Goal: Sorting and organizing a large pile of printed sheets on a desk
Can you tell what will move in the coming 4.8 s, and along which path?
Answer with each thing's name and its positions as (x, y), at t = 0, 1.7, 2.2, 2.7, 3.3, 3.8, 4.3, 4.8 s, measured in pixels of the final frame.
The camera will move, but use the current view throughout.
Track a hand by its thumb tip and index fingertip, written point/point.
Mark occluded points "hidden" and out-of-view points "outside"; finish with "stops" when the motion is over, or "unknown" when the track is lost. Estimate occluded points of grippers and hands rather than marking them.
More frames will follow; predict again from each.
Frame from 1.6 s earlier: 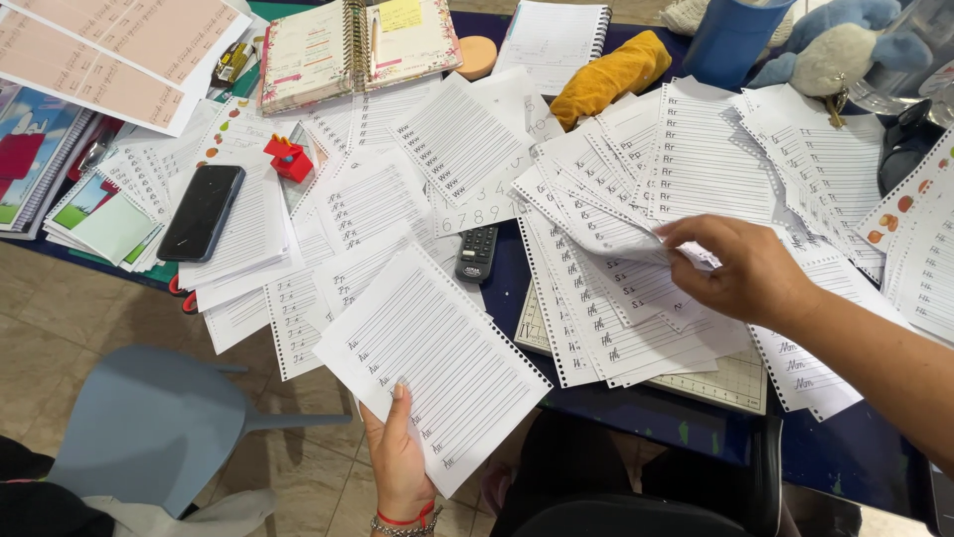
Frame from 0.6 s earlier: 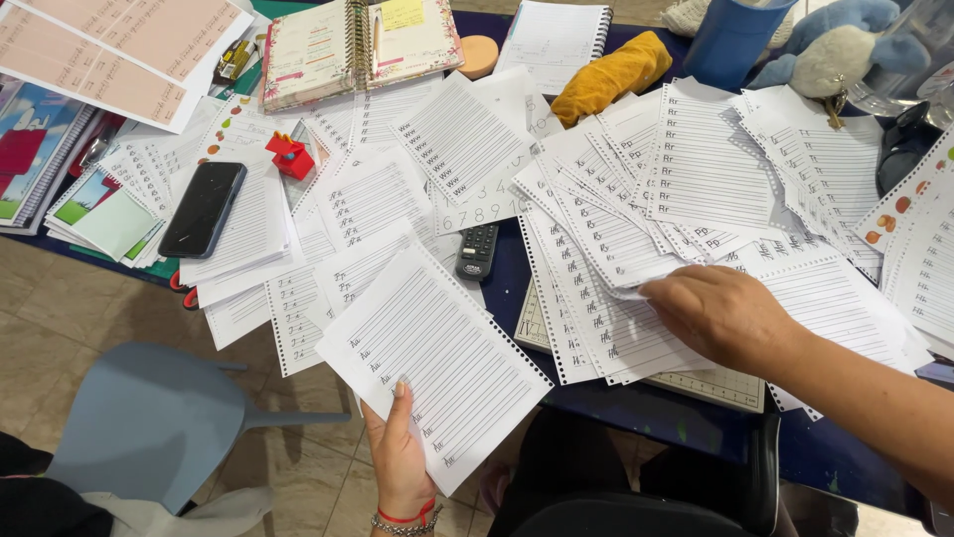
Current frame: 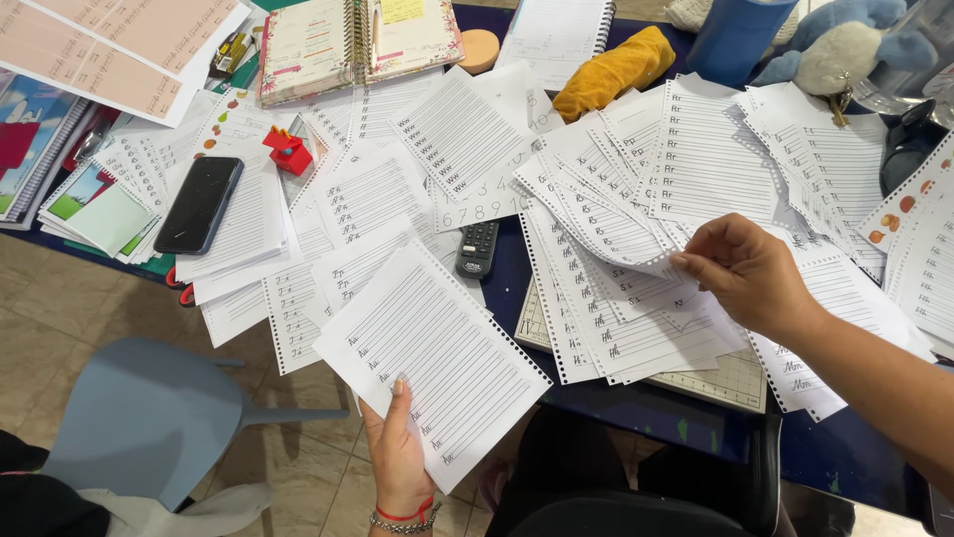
stack of handwriting worksheets: (432, 362) (436, 362) hidden hidden (569, 192) (619, 217) (611, 232) (618, 251)
Bb handwriting worksheet: hidden hidden hidden hidden hidden (653, 342) (672, 392) outside
right hand: (678, 264)/(692, 257) (670, 287)/(643, 271) (649, 273)/(645, 252) (655, 278)/(650, 232) (683, 293)/(670, 265) (623, 354)/(626, 319) (762, 481)/(732, 439) outside

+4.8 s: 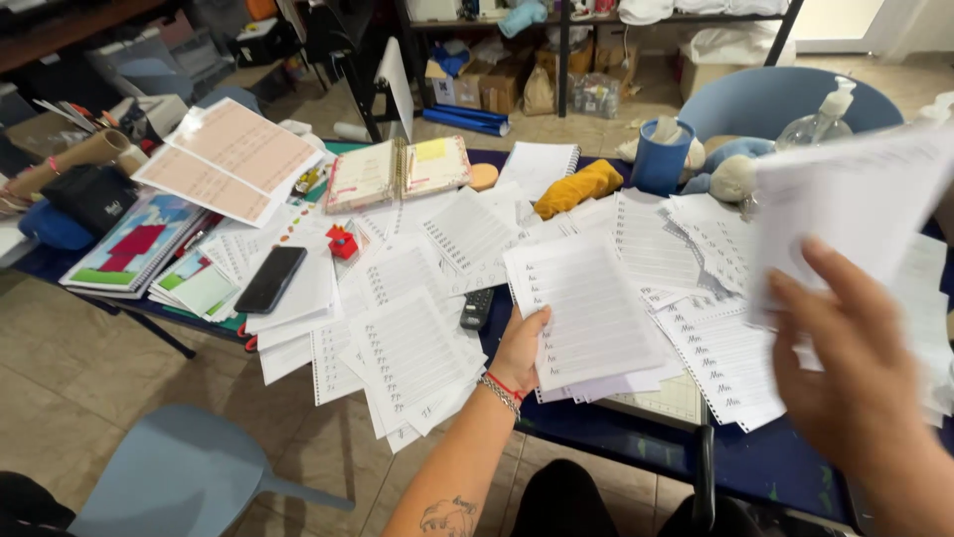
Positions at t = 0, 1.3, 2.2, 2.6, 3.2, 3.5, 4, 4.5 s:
stack of handwriting worksheets: (586, 313) (560, 311) (543, 313) (545, 313) (542, 304) (542, 300) (539, 286) (528, 296)
Bb handwriting worksheet: (850, 224) (559, 309) (540, 312) (543, 311) (540, 302) (540, 299) (537, 285) (528, 295)
left hand: (547, 311)/(547, 296) (544, 309)/(537, 282) (517, 311)/(517, 289) (520, 311)/(519, 289) (523, 303)/(517, 288) (524, 301)/(524, 284) (523, 290)/(530, 278) (516, 299)/(523, 290)
right hand: (781, 318)/(767, 289) (851, 496)/(902, 468) (829, 523)/(874, 499) (830, 523)/(887, 498) (855, 531)/(923, 495) (884, 528)/(944, 498) outside outside

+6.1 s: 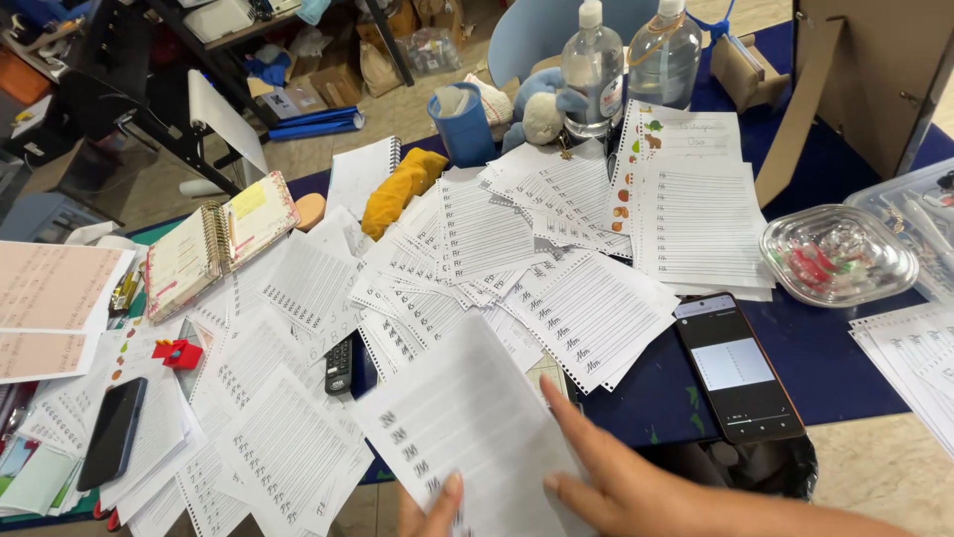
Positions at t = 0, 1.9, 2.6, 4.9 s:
stack of handwriting worksheets: (474, 433) (460, 469) (495, 406) (444, 447)
Bb handwriting worksheet: (474, 433) (457, 472) (492, 408) (442, 450)
left hand: (456, 476)/(419, 439) (459, 507)/(404, 459) (488, 446)/(441, 418) (384, 512)/(401, 494)
right hand: (549, 481)/(546, 378) (569, 527)/(566, 444) (600, 473)/(598, 400) (542, 196)/(531, 182)

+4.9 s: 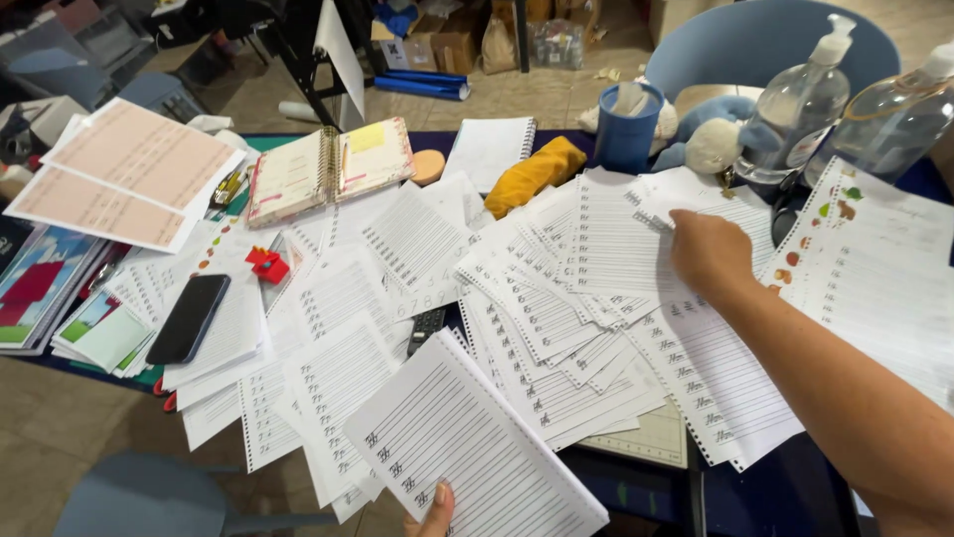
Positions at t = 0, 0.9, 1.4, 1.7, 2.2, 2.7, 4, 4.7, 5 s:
stack of handwriting worksheets: (474, 447) (354, 518) (339, 526) (385, 513) (415, 516) (428, 512) (420, 501) (498, 481) (525, 474)
Bb handwriting worksheet: (471, 449) (351, 520) (338, 528) (384, 514) (413, 518) (426, 513) (416, 503) (495, 482) (523, 475)
Cc handwriting worksheet: (701, 216) (659, 223) (602, 331) (603, 327) (600, 320) (678, 355) (638, 426) (626, 453) (638, 432)
left hand: (400, 490)/(418, 478) outside/(326, 510) outside/(313, 518) outside/(351, 497) outside/(379, 496) outside/(393, 491) outside/(399, 483) unknown
right hand: (683, 231)/(671, 212) (642, 248)/(658, 236) (631, 278)/(628, 269) (649, 364)/(675, 286) (636, 379)/(668, 283) (763, 415)/(768, 410) (741, 513)/(742, 501) (736, 529)/(727, 516) (755, 527)/(757, 510)

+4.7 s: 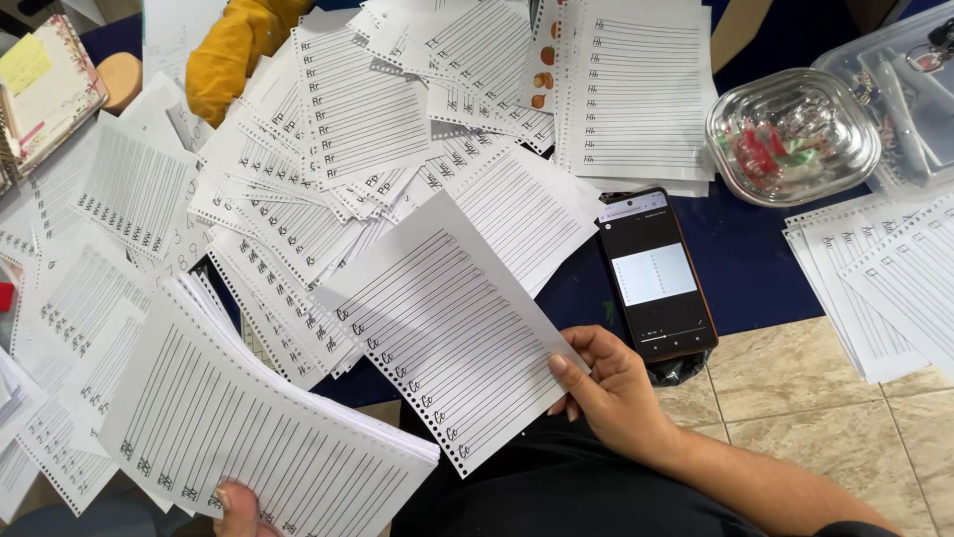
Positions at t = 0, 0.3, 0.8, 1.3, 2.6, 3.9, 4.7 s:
stack of handwriting worksheets: (324, 418) (350, 399) (398, 364) (416, 358) (395, 365) (382, 371) (330, 376)
Bb handwriting worksheet: (321, 420) (347, 401) (395, 365) (321, 369) hidden hidden hidden
Cc handwriting worksheet: (452, 331) (459, 305) (447, 274) (424, 343) (395, 365) (381, 372) (331, 377)
right hand: (555, 359)/(551, 349) (572, 350)/(576, 332) (474, 404)/(455, 385) (435, 451)/(406, 444) (520, 444)/(524, 419) (623, 371)/(668, 324) (629, 371)/(685, 320)

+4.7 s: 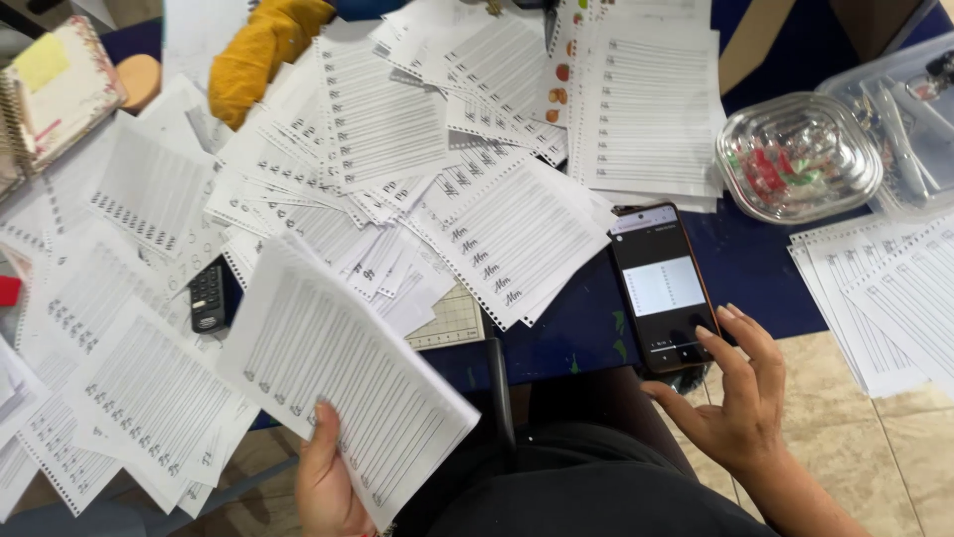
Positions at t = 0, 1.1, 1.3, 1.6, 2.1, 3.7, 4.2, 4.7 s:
stack of handwriting worksheets: (347, 380) (299, 463) (254, 463) (356, 406) (466, 432) (350, 525) (352, 527) (413, 389)
Cc handwriting worksheet: (346, 382) (299, 465) (254, 465) (356, 407) (466, 434) (350, 525) (352, 527) (413, 389)
right hand: (646, 382)/(705, 333) (404, 497)/(382, 390) (400, 527)/(370, 431) (452, 430)/(438, 393) (545, 412)/(530, 361) unknown

